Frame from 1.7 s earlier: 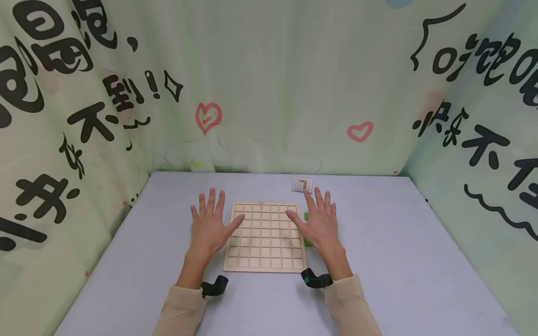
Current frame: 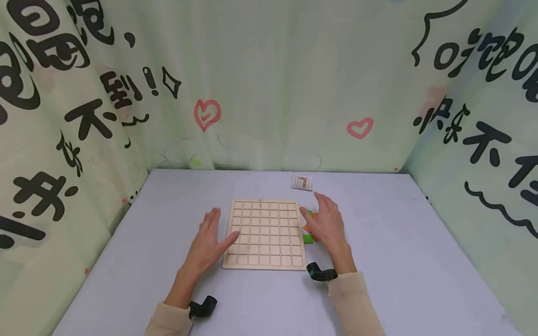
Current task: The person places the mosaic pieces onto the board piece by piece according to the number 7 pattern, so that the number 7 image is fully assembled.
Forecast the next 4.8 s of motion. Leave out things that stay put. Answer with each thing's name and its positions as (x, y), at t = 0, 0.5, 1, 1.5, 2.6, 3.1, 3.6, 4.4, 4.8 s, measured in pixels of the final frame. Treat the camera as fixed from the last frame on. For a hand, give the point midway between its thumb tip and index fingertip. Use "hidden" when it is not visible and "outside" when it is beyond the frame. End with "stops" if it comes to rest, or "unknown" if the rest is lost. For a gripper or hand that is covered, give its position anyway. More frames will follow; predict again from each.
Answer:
left hand: (237, 219) (238, 226) (242, 234) (244, 242) (245, 247) stops
right hand: (315, 200) (318, 201) (320, 203) (322, 206) (323, 213) (324, 215) (324, 216) (325, 212) (322, 210)

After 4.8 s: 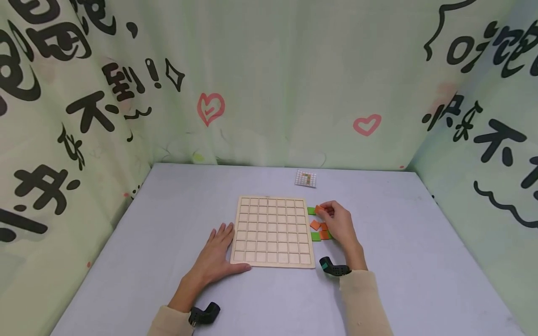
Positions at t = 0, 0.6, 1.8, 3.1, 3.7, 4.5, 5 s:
orange square mosaic tile: (319, 210) (306, 207) (284, 204) (269, 208) (265, 209) stops
right hand: (326, 208) (313, 206) (293, 202) (277, 204) (272, 205) stops

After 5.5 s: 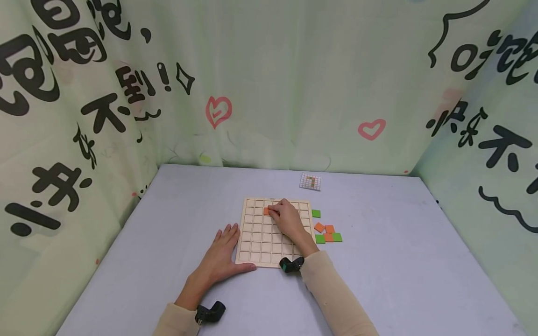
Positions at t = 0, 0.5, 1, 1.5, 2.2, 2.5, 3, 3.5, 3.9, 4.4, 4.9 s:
right hand: (276, 208) (276, 208) (277, 208) (277, 209) (280, 208) (284, 206) (291, 201) (301, 198) (304, 198) (311, 197) (318, 197)

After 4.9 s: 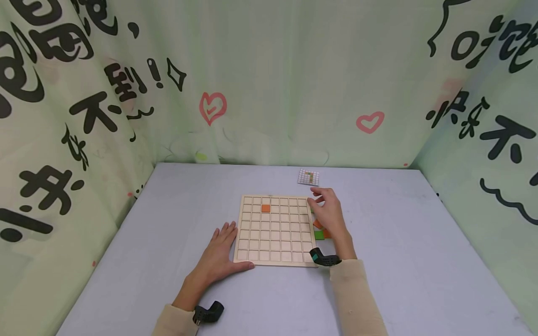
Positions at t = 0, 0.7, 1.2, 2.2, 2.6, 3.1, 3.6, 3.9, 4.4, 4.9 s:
right hand: (316, 193) (321, 196) (322, 199) (322, 203) (321, 205) (320, 207) (322, 205) (323, 204) (324, 202) (321, 199)

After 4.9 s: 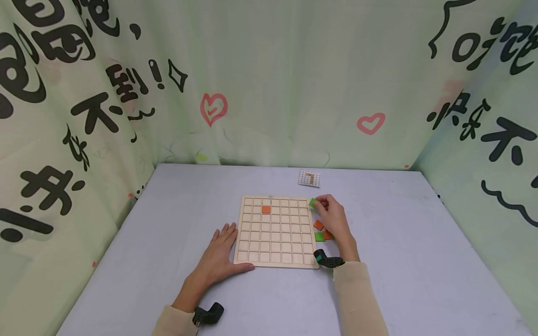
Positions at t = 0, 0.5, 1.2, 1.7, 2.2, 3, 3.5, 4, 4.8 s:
green square mosaic tile: (314, 203) (308, 202) (297, 203) (289, 206) (284, 208) (279, 209) stops
right hand: (322, 200) (317, 199) (306, 201) (299, 203) (293, 205) (287, 206) stops

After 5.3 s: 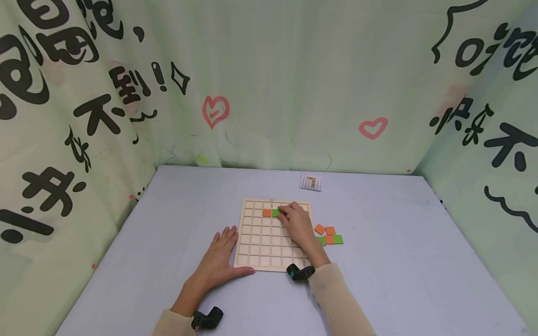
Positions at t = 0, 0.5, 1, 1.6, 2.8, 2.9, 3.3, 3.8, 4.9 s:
right hand: (285, 210) (285, 210) (285, 209) (286, 207) (293, 205) (293, 204) (296, 203) (302, 202) (310, 205)

